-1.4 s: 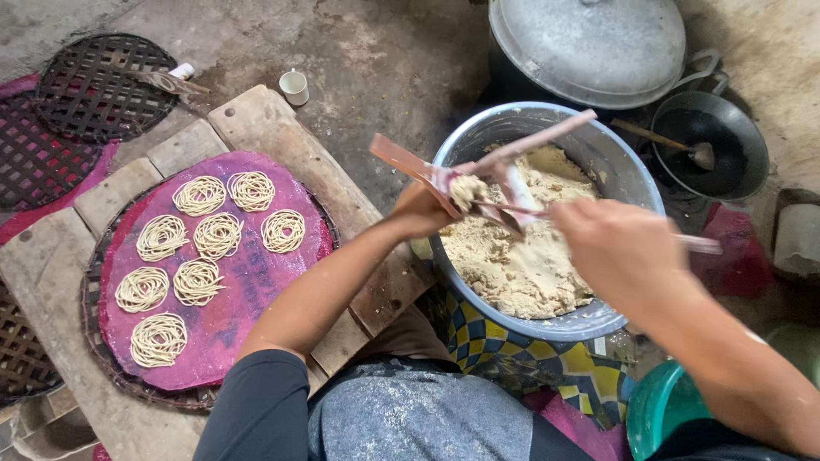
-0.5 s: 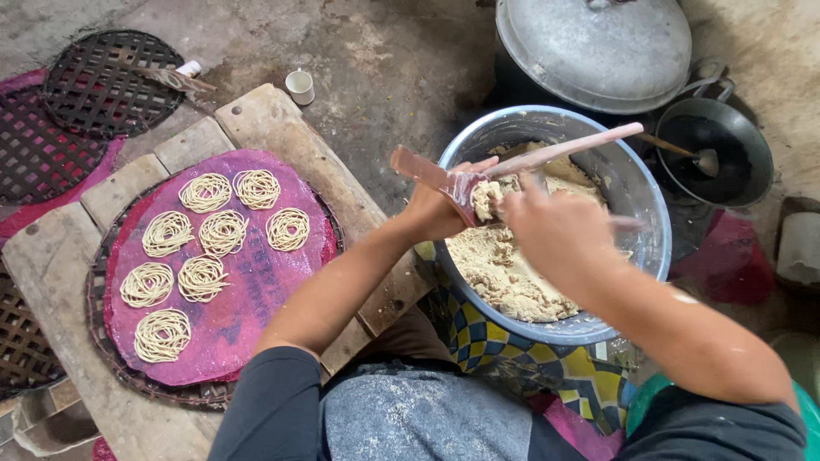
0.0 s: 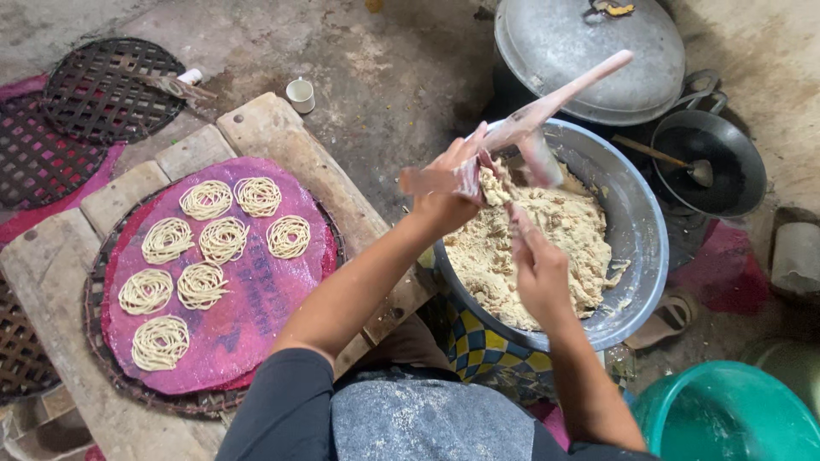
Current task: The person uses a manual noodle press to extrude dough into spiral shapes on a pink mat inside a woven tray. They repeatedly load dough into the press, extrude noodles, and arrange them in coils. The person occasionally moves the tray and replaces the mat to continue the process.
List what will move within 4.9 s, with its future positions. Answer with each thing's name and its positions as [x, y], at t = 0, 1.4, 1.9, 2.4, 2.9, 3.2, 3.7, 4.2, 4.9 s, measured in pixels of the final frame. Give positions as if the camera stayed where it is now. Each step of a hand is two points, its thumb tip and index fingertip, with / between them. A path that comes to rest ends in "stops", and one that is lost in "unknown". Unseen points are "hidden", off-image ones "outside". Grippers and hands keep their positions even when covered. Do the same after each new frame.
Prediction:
wooden noodle press: [477, 169] [225, 341] [249, 270] [188, 178] [119, 316] [116, 277] [97, 272] [99, 264] [145, 233]
wooden dough stick: [515, 215] hidden [450, 273] stops
left hand: [491, 178]/[480, 123] [249, 324]/[237, 332] [153, 349]/[71, 320] [144, 377]/[104, 357] outside outside outside outside [91, 313]/[77, 298]
right hand: [518, 240]/[516, 205] [220, 365]/[180, 340] [312, 315]/[284, 281] [254, 248]/[208, 233] [174, 269]/[232, 315] [170, 243]/[220, 263] [154, 247]/[232, 255] [166, 239]/[238, 244] [176, 231]/[204, 243]

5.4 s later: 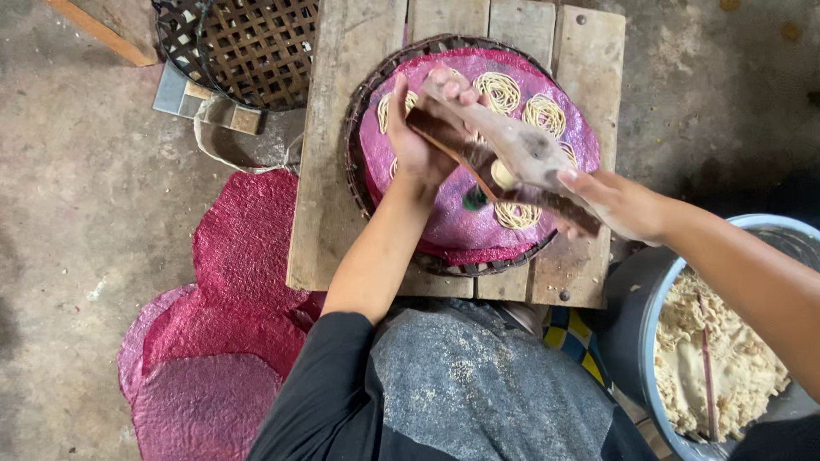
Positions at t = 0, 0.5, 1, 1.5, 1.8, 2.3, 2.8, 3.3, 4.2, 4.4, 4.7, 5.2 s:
wooden noodle press: [516, 160] [516, 141] [518, 131] [529, 124] [546, 127] [460, 166] [454, 165] [473, 153] [557, 126] [631, 159] [678, 191] [643, 92]
left hand: [394, 71]/[437, 82] [402, 60]/[439, 74] [405, 47]/[446, 62] [475, 138]/[477, 92] [448, 135]/[434, 118] [317, 116]/[358, 141] [309, 120]/[351, 141] [350, 119]/[396, 127] [418, 226]/[434, 191] [398, 212]/[409, 177] [360, 183]/[349, 160] [365, 165]/[359, 153]
right hand: [562, 171]/[556, 223] [557, 162]/[574, 208] [560, 151]/[570, 178] [568, 154]/[558, 157] [589, 160]/[562, 178] [502, 187]/[527, 217] [492, 186]/[517, 216] [511, 175]/[528, 192] [604, 179]/[557, 186] [659, 206]/[601, 205] [655, 239]/[636, 229] [620, 134]/[662, 126]

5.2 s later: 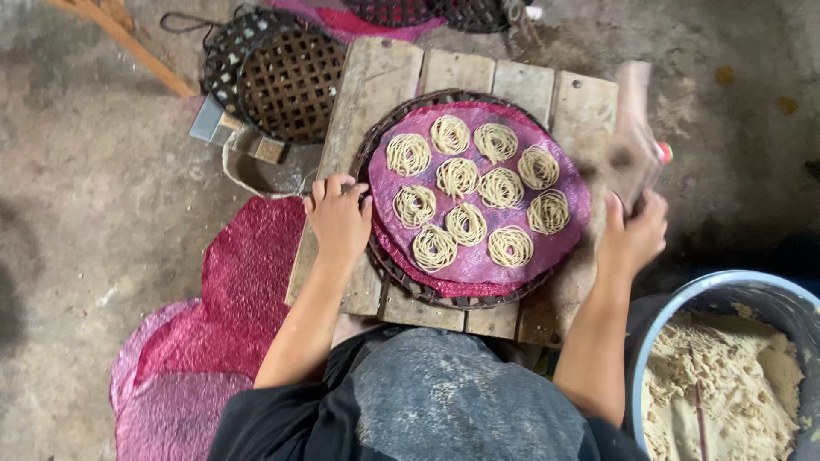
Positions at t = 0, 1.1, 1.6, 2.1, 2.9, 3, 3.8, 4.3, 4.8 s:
wooden noodle press: [632, 154] [571, 104] stops
round woven bamboo tray: [468, 199] [469, 196] [466, 203] [416, 116] [99, 272] [76, 299] [207, 101] [459, 197] [448, 221]
light pink mat with noodle coils: [479, 197] [467, 191] [442, 198] [395, 100] [103, 277] [80, 309] [79, 339] stops
left hand: [368, 201]/[364, 190] [357, 173]/[355, 173] [311, 149]/[323, 147] [286, 194]/[316, 175] [133, 337]/[93, 339] [102, 352]/[69, 353] [213, 213]/[195, 196] [284, 205]/[297, 196] [226, 268]/[187, 272]
right hand: [606, 190]/[645, 185] [557, 266]/[576, 246] [559, 248]/[560, 227] [505, 217]/[515, 182] [424, 196]/[419, 179] [446, 191]/[443, 170] [467, 198]/[464, 181] [562, 237]/[575, 213] [603, 227]/[622, 211]

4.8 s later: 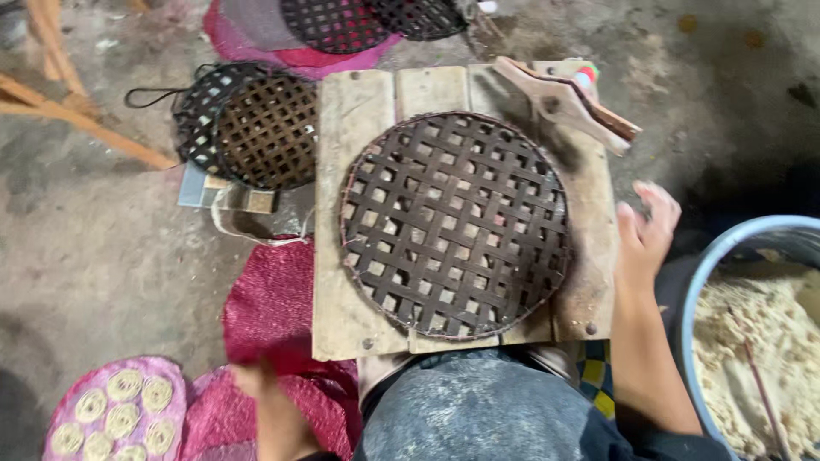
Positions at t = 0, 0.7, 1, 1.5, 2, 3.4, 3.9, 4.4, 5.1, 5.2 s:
wooden noodle press: [564, 105] [679, 110] [732, 174] [630, 184] [506, 427] [703, 287] [725, 285] [729, 297] [721, 302] [719, 300]
wooden dough stick: [762, 391] [762, 391] [762, 391] [762, 391] hidden outside outside stops
dark pink round mat: [275, 305] [398, 166] [482, 213] [464, 219] [461, 236] stops
left hand: [246, 330]/[208, 343] [367, 155]/[338, 90] [392, 205]/[375, 158] [397, 242]/[373, 185] [505, 428]/[509, 406] [700, 327]/[688, 323] [747, 325]/[734, 318] [756, 335]/[751, 323] [738, 331]/[730, 323] [737, 332]/[733, 319]
right hand: [619, 208]/[635, 189] [640, 165]/[670, 138] [664, 233]/[704, 203] [607, 251]/[603, 247] [600, 452]/[582, 369] outside [724, 274]/[732, 268] [657, 326]/[651, 326] [660, 374]/[672, 339] [661, 369]/[669, 334]

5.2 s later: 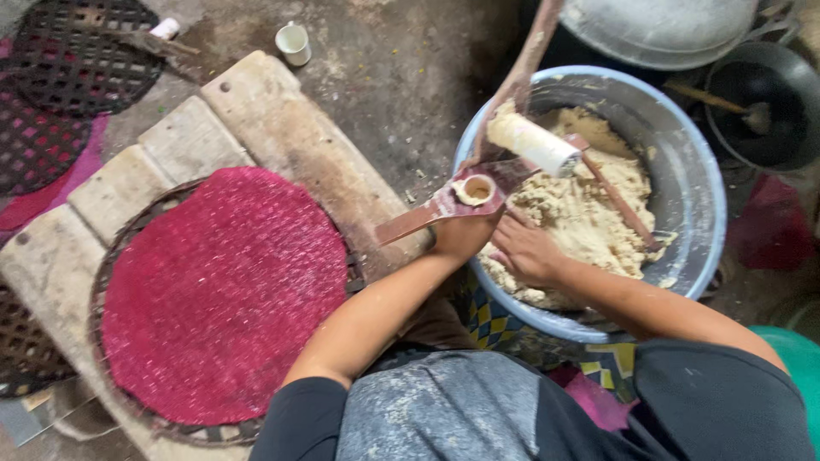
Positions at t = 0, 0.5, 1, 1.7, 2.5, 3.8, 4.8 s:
wooden noodle press: [487, 173] [488, 180] [469, 172] [512, 220] [529, 202] [484, 166] [415, 88]
wooden dough stick: [612, 195] [612, 195] [582, 166] [544, 283] [643, 234] [717, 246] [553, 206]
left hand: [500, 200]/[494, 190] [506, 206]/[502, 189] [492, 200]/[477, 173] [527, 229]/[517, 193] [539, 233]/[551, 181] [505, 188]/[506, 146] [438, 133]/[436, 113]
right hand: [495, 255]/[482, 222] [502, 216]/[511, 183] [575, 214]/[567, 199] [548, 289]/[533, 268] [588, 244]/[595, 235] [665, 241]/[645, 223] [589, 215]/[589, 196]

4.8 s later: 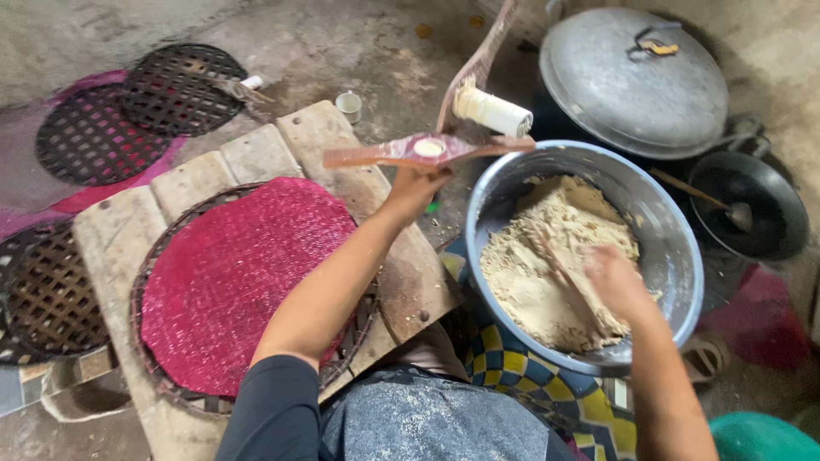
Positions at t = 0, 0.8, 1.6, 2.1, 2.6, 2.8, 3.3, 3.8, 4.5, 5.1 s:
wooden noodle press: [446, 134] [359, 257] [233, 327] [203, 311] [196, 305] [187, 287] [178, 280] [216, 258] [130, 264] [109, 268]
left hand: [458, 169]/[459, 156] [352, 312]/[376, 284] [264, 339]/[255, 314] [14, 348]/[25, 292] [30, 336]/[50, 328] [18, 317]/[43, 311] outside/[17, 295] [137, 300]/[184, 271] outside outside
right hand: [579, 265]/[581, 250] [398, 205]/[390, 121] [243, 337]/[204, 295] [259, 265]/[290, 301] [238, 280]/[303, 295] [227, 268]/[296, 273] [229, 260]/[292, 265] [241, 254]/[275, 257] [167, 242]/[246, 261] [147, 246]/[232, 258]

